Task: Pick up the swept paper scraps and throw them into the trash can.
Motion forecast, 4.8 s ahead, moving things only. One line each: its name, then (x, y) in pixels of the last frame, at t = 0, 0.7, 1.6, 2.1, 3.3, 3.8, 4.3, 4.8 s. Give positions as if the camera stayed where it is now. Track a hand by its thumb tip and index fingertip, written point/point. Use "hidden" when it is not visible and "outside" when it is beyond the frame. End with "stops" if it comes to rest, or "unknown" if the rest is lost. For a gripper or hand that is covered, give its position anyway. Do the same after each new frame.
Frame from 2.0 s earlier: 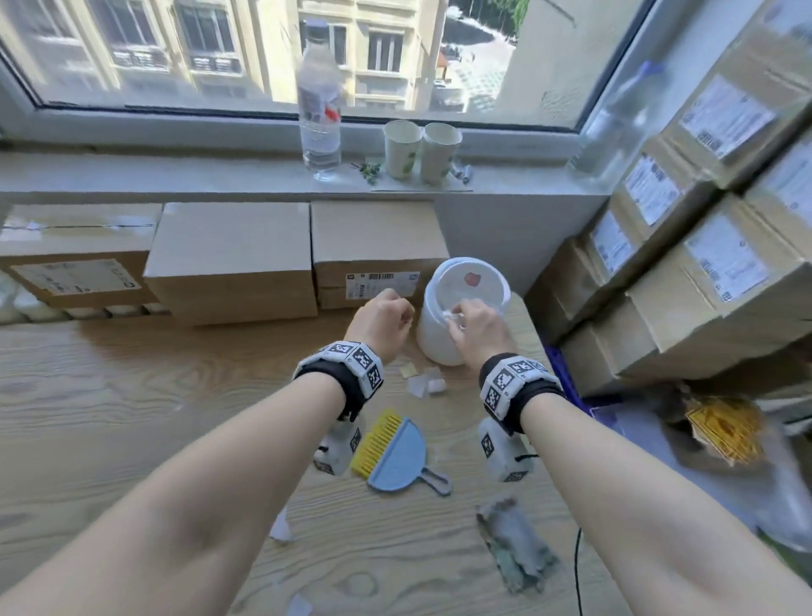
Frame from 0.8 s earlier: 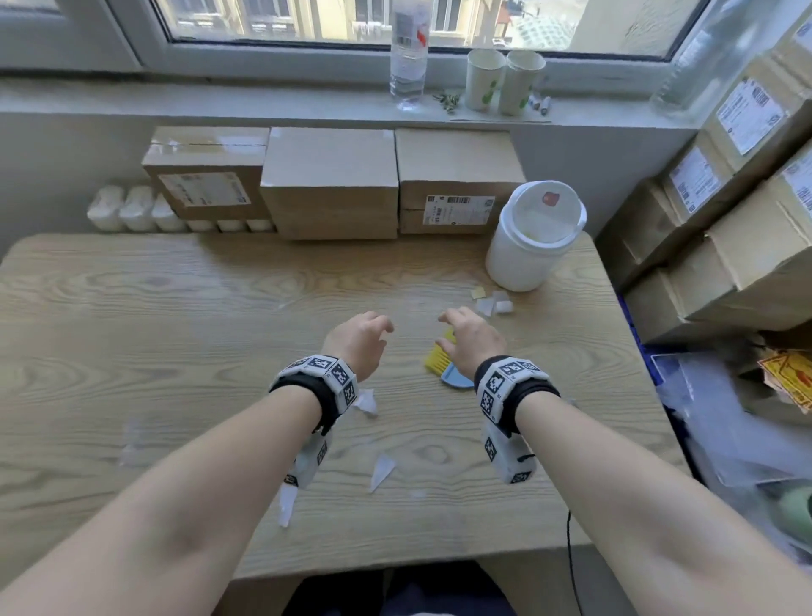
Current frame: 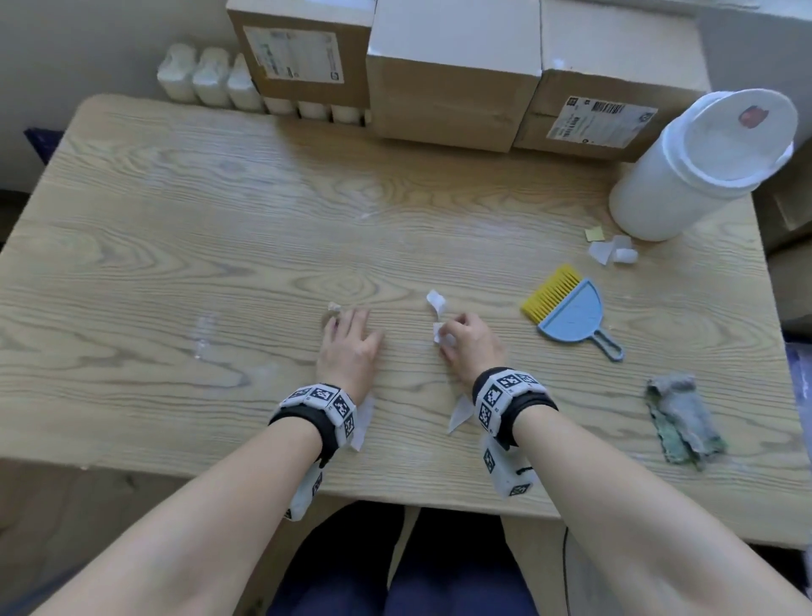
crumpled white paper scraps: (438, 318) (423, 316) (564, 246) hidden hidden hidden hidden hidden
long white paper strip: (362, 423) (362, 423) (362, 423) hidden hidden hidden (371, 404) hidden
triangular white paper scrap: (459, 414) (459, 414) (459, 414) (459, 414) hidden (459, 406) (539, 342) (634, 265)
left hand: (357, 376)/(373, 354) (333, 343)/(346, 321) (480, 242)/(484, 241) (713, 139)/(714, 136) (503, 306)/(501, 290) (372, 424)/(383, 400) (357, 423)/(369, 413) (432, 347)/(440, 348)
right hand: (441, 341)/(444, 337) (435, 312)/(427, 302) (570, 246)/(566, 249) (772, 138)/(764, 126) (564, 307)/(565, 286) (458, 419)/(462, 385) (458, 409)/(456, 402) (543, 356)/(539, 352)

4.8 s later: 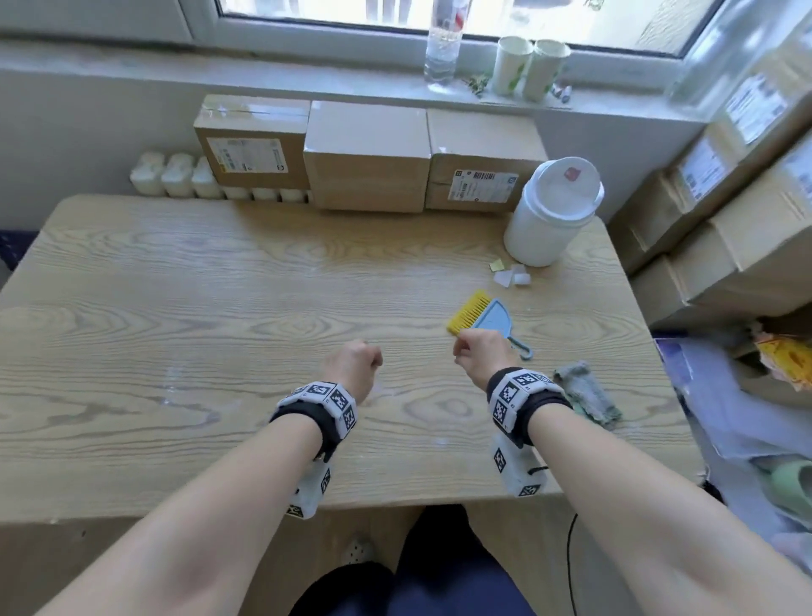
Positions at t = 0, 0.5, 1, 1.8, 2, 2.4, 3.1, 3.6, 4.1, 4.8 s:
triangular white paper scrap: (523, 272) (586, 195) hidden hidden hidden hidden hidden hidden hidden hidden
flat white paper scrap: (504, 278) (504, 278) (504, 278) (504, 278) (503, 279) (507, 269) (514, 250) hidden hidden hidden
folded white paper scrap: (521, 277) (521, 277) (521, 277) (521, 277) (518, 278) (512, 279) (542, 257) (573, 201) (571, 209) hidden
left hand: (371, 358)/(379, 360) (536, 194)/(534, 200) (551, 189)/(553, 193) (503, 267)/(504, 261) (498, 276)/(501, 267) (503, 281)/(502, 283) (509, 245)/(511, 244) (547, 188)/(550, 188) (543, 197)/(547, 195) (540, 218)/(541, 217)
right hand: (458, 354)/(456, 352) (582, 203)/(573, 206) (580, 195)/(572, 193) (532, 275)/(532, 266) (522, 277)/(516, 268) (519, 278)/(515, 278) (551, 253)/(546, 257) (581, 197)/(578, 202) (572, 209)/(577, 197) (564, 225)/(560, 214)

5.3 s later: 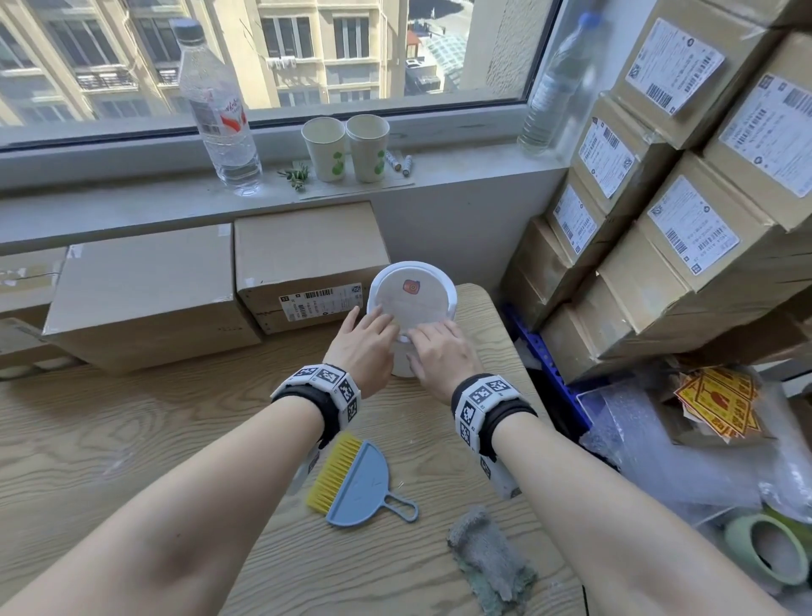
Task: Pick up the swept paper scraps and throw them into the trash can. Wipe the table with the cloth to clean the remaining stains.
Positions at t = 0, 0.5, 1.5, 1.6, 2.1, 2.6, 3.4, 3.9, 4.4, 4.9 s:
gray-green cloth: (490, 560) (490, 560) (471, 547) (470, 546) (464, 533) (237, 603) outside outside outside outside
left hand: (390, 351)/(399, 321) (375, 394)/(375, 383) (418, 588)/(427, 549) (423, 593)/(428, 551) outside/(403, 566) outside outside outside outside outside
right hand: (409, 369)/(412, 351) (420, 383)/(427, 363) (471, 574)/(471, 524) (471, 576)/(471, 521) (484, 543)/(458, 508) (294, 600)/(264, 580) outside outside outside outside

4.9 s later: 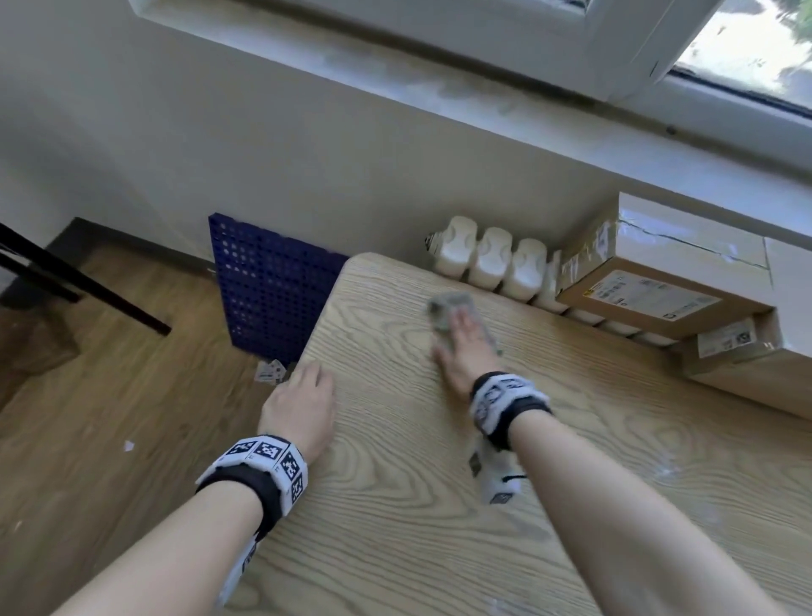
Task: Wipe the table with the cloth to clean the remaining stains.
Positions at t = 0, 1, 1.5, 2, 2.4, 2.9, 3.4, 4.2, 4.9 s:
gray-green cloth: (458, 321) (437, 314) (399, 376) (429, 425) (393, 471) (443, 516) (290, 604) (443, 602) outside
left hand: (330, 400)/(327, 381) (303, 441)/(298, 446) (319, 473)/(307, 472) (341, 574)/(328, 562) outside outside outside outside outside
right hand: (435, 344)/(449, 307) (421, 344)/(427, 306) (385, 419)/(382, 371) (416, 464)/(417, 410) (388, 524)/(374, 465) (422, 570)/(428, 498) outside/(275, 597) outside/(418, 590) outside

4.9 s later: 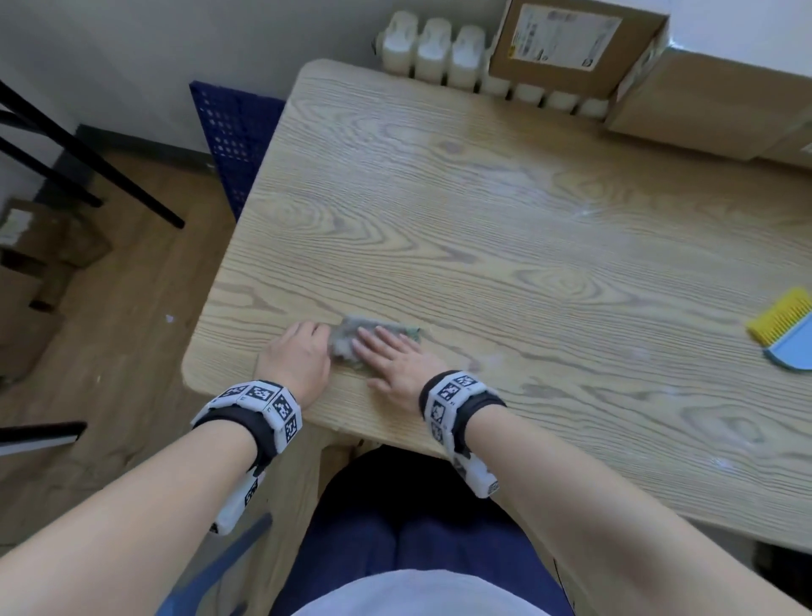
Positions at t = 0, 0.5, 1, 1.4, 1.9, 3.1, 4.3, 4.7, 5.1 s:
gray-green cloth: (372, 340) (478, 319) (465, 316) (344, 361) (502, 343) (554, 289) (571, 192) (564, 182) (387, 249)
left hand: (325, 352)/(326, 337) (327, 356)/(334, 334) (306, 364)/(310, 340) (288, 359)/(291, 335) (350, 349)/(356, 330) (460, 312)/(459, 293) (412, 255)/(420, 238) (399, 262)/(407, 243) (351, 262)/(353, 250)
right hand: (368, 377)/(356, 335) (451, 352)/(463, 308) (445, 360)/(450, 313) (333, 423)/(327, 366) (480, 382)/(489, 337) (531, 324)/(538, 281) (545, 214)/(556, 182) (535, 201)/(554, 171) (393, 293)/(366, 262)

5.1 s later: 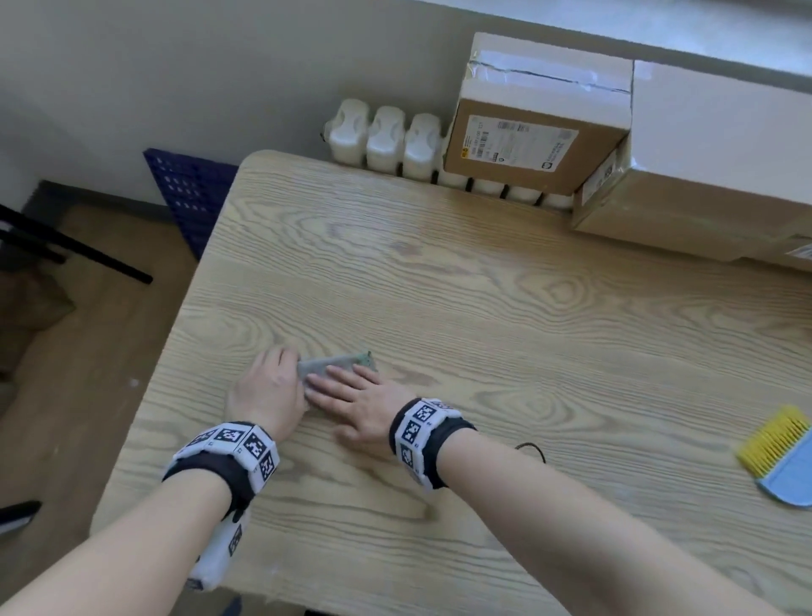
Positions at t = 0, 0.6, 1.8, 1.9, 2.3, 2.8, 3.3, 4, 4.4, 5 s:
gray-green cloth: (334, 372) (390, 335) (487, 259) (569, 277) (632, 349) (632, 418) (548, 518) (641, 581) (640, 599) (445, 613)
left hand: (291, 394)/(292, 378) (289, 383)/(292, 365) (356, 359)/(349, 355) (376, 355)/(369, 353) (429, 374)/(417, 367) (484, 446)/(472, 434) (538, 559)/(514, 530) outside/(461, 601) outside/(423, 605) outside
right hand: (339, 427)/(309, 388) (377, 384)/(372, 334) (460, 281)/(467, 248) (537, 293)/(554, 262) (588, 355)/(623, 328) (600, 447)/(611, 401) (534, 585)/(521, 520) (600, 611)/(620, 553) outside/(616, 573) outside/(419, 610)

